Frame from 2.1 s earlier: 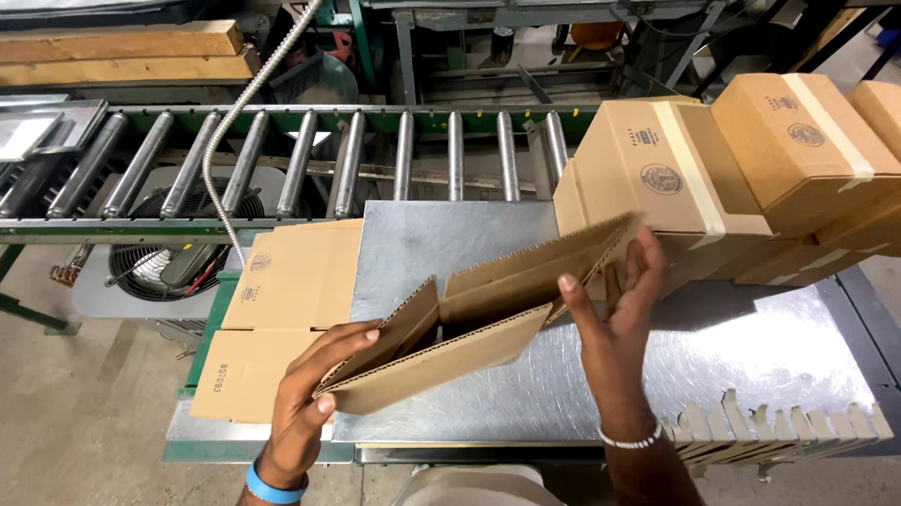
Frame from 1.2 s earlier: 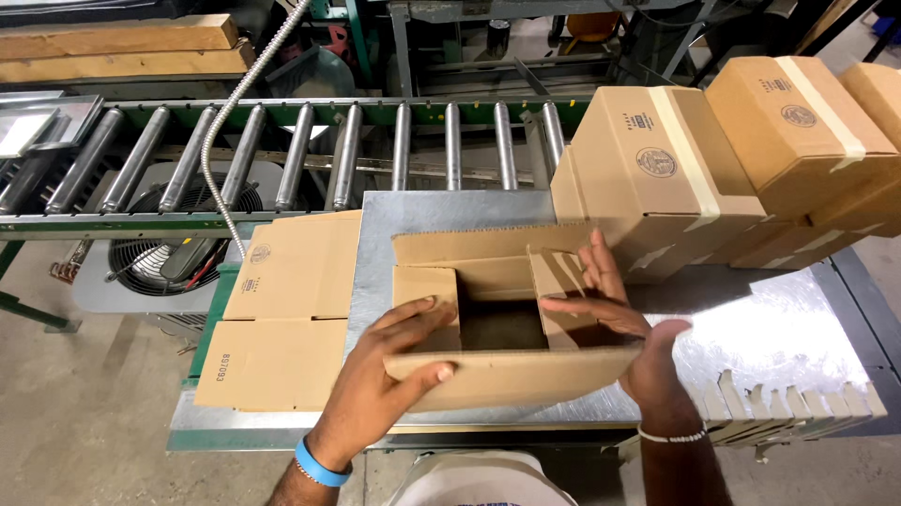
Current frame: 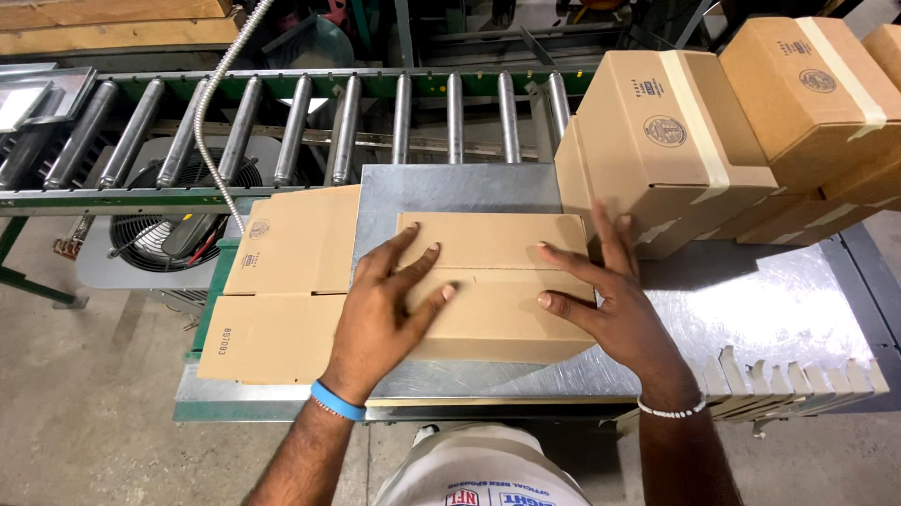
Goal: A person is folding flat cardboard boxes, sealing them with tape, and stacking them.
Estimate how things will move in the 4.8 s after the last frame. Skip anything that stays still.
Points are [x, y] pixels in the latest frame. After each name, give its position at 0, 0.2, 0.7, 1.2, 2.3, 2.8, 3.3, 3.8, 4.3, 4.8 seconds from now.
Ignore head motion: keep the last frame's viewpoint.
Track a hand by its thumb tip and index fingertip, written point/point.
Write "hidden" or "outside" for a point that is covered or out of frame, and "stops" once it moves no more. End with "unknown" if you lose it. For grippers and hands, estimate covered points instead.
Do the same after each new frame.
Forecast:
strip of masking tape: hidden hidden hidden [639, 415] outside [558, 381] [547, 280] [529, 254] [474, 236] [494, 249]
left hand: [454, 293]/[443, 249] [487, 354]/[460, 251] [492, 343]/[463, 251] [489, 340]/[463, 250] [489, 335]/[469, 250] [493, 333]/[470, 247] [503, 309]/[466, 245] [550, 290]/[515, 222] [387, 270]/[388, 266] [397, 258]/[398, 259]
right hand: [538, 301]/[538, 250] [553, 285]/[550, 234] [666, 366]/[668, 343] [659, 382]/[658, 378] [688, 495]/outside [593, 329]/[582, 310] [545, 228]/[552, 199] [545, 210]/[568, 208] [555, 202]/[575, 211] [592, 220]/[616, 225]

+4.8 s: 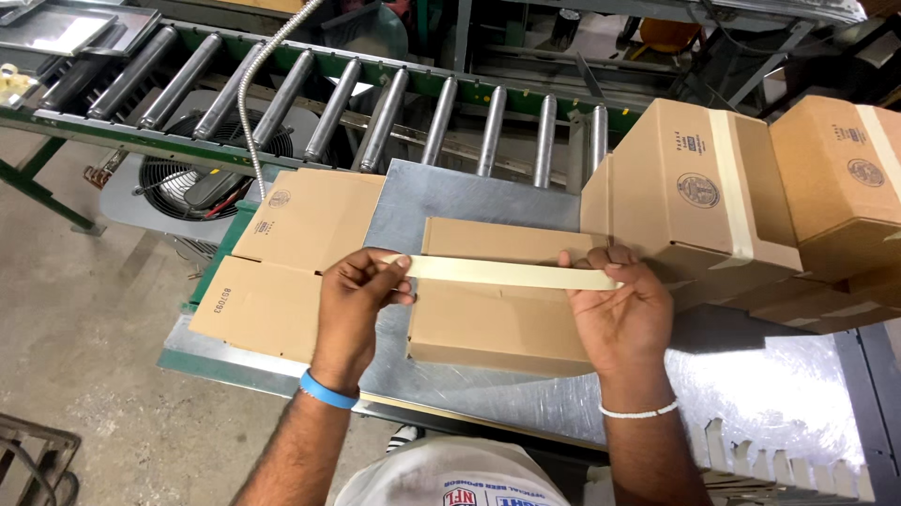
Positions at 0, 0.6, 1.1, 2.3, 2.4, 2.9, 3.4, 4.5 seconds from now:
left hand: [407, 262]/[407, 263] [421, 268]/[415, 270] [445, 283]/[433, 233] [452, 306]/[455, 256] [452, 306]/[455, 256] [534, 357]/[573, 294] [602, 380]/[586, 292] [485, 355]/[450, 258]
right hand: [609, 267]/[631, 278] [617, 283]/[637, 292] [619, 279]/[639, 287] [616, 294]/[618, 302] [615, 295]/[615, 303] [611, 295]/[623, 315] [608, 295]/[620, 313] [638, 295]/[593, 295]

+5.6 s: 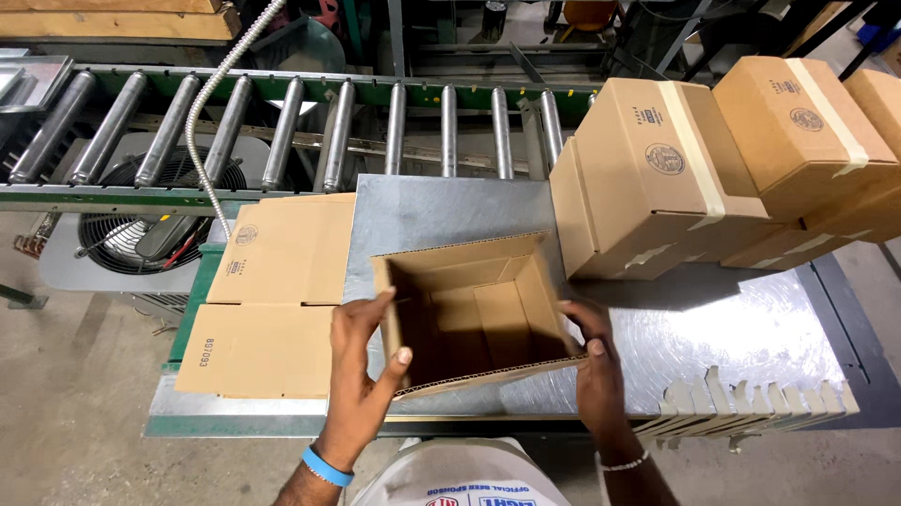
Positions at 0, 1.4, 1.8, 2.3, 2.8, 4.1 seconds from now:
strip of masking tape: hidden hidden hidden [648, 426] [655, 427] outside
left hand: [404, 348]/[393, 293] [467, 357]/[441, 281] [459, 359]/[437, 281] [456, 356]/[436, 277] [458, 356]/[437, 278] [458, 347]/[440, 279]
right hand: [597, 341]/[565, 310] [527, 303]/[525, 264] [665, 354]/[666, 336] [672, 403]/[661, 392] [684, 423]/[685, 408] outside

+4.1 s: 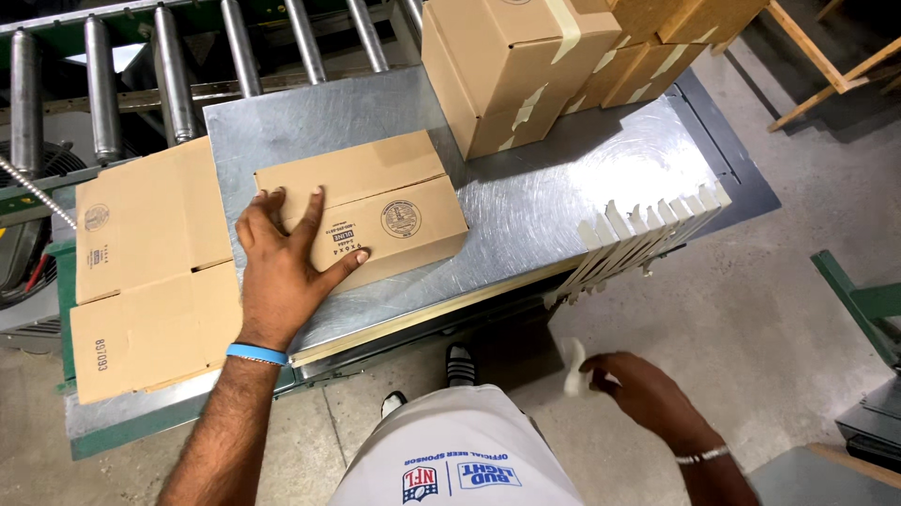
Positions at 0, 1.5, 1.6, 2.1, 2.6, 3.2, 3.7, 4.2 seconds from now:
strip of masking tape: [574, 368] [368, 241] [370, 239] [345, 210] [308, 192] [338, 184] [353, 189] [361, 189]
left hand: [365, 254]/[322, 190] [362, 261]/[327, 196] [339, 236]/[326, 197] [335, 250]/[326, 237] [230, 227]/[223, 221] [254, 214]/[254, 215] [267, 212]/[268, 218] [267, 216]/[276, 229]
right hand: [599, 387]/[583, 374] [358, 179]/[357, 171] [357, 179]/[357, 171] [368, 164]/[369, 159] [380, 157]/[382, 154] [423, 146]/[430, 144] [433, 146]/[445, 145] [427, 150]/[440, 148]

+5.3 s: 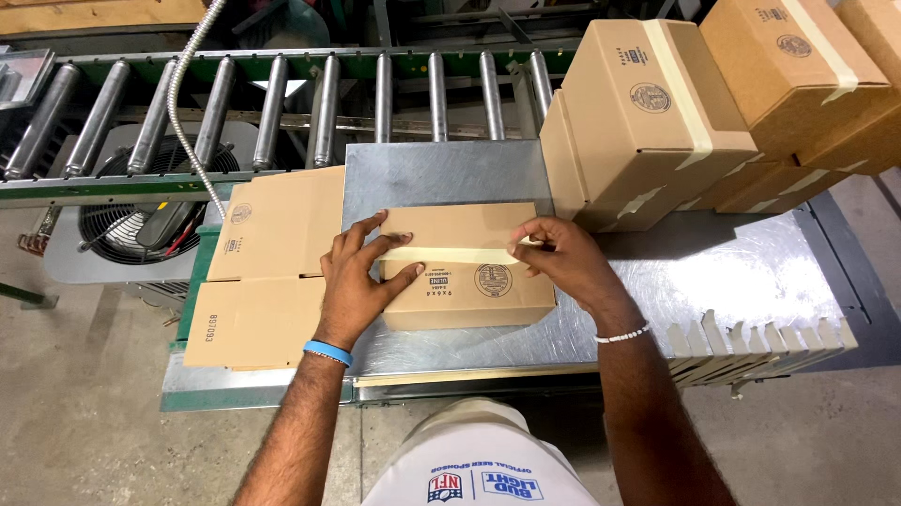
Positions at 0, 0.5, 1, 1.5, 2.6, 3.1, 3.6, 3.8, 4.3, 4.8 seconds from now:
strip of masking tape: [453, 254] [454, 255] [453, 256] [460, 241] [463, 247] [466, 245] stops
left hand: [421, 270]/[411, 242] [421, 270]/[410, 242] [382, 246]/[381, 251] [376, 247]/[377, 261] [374, 257]/[375, 272] [407, 254]/[374, 240] [415, 271]/[383, 255] [414, 278]/[389, 230] [410, 278]/[397, 238] [409, 279]/[397, 239]
right hand: [509, 251]/[511, 237] [513, 212]/[512, 210] [513, 217]/[511, 218] [539, 209]/[538, 212] [533, 214]/[534, 217] [532, 214]/[533, 214] [532, 213]/[535, 214] [532, 211]/[531, 211] [547, 251]/[551, 231] [546, 248]/[557, 235]

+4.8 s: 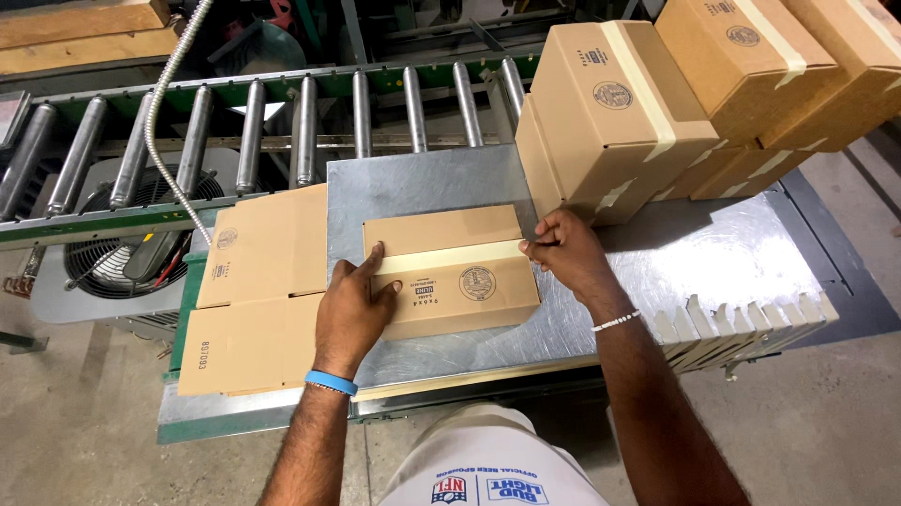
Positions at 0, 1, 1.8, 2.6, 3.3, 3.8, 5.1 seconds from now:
small brown cardboard box: [450, 270] [451, 271] [445, 272] [449, 272] [446, 264] [451, 240] [483, 171]
strip of masking tape: [453, 254] [449, 259] [434, 259] [447, 260] [446, 249] [453, 226] [485, 155]
left hand: [393, 288]/[379, 249] [398, 302]/[385, 241] [561, 302]/[521, 249] [401, 293]/[369, 258] [389, 265]/[367, 231] [456, 262]/[407, 244] [259, 358]/[197, 412]
right hand: [527, 247]/[537, 233] [521, 256]/[538, 246] [515, 252]/[534, 246] [517, 242]/[522, 252] [522, 258]/[515, 276] [512, 329]/[520, 344] [493, 336]/[504, 354]

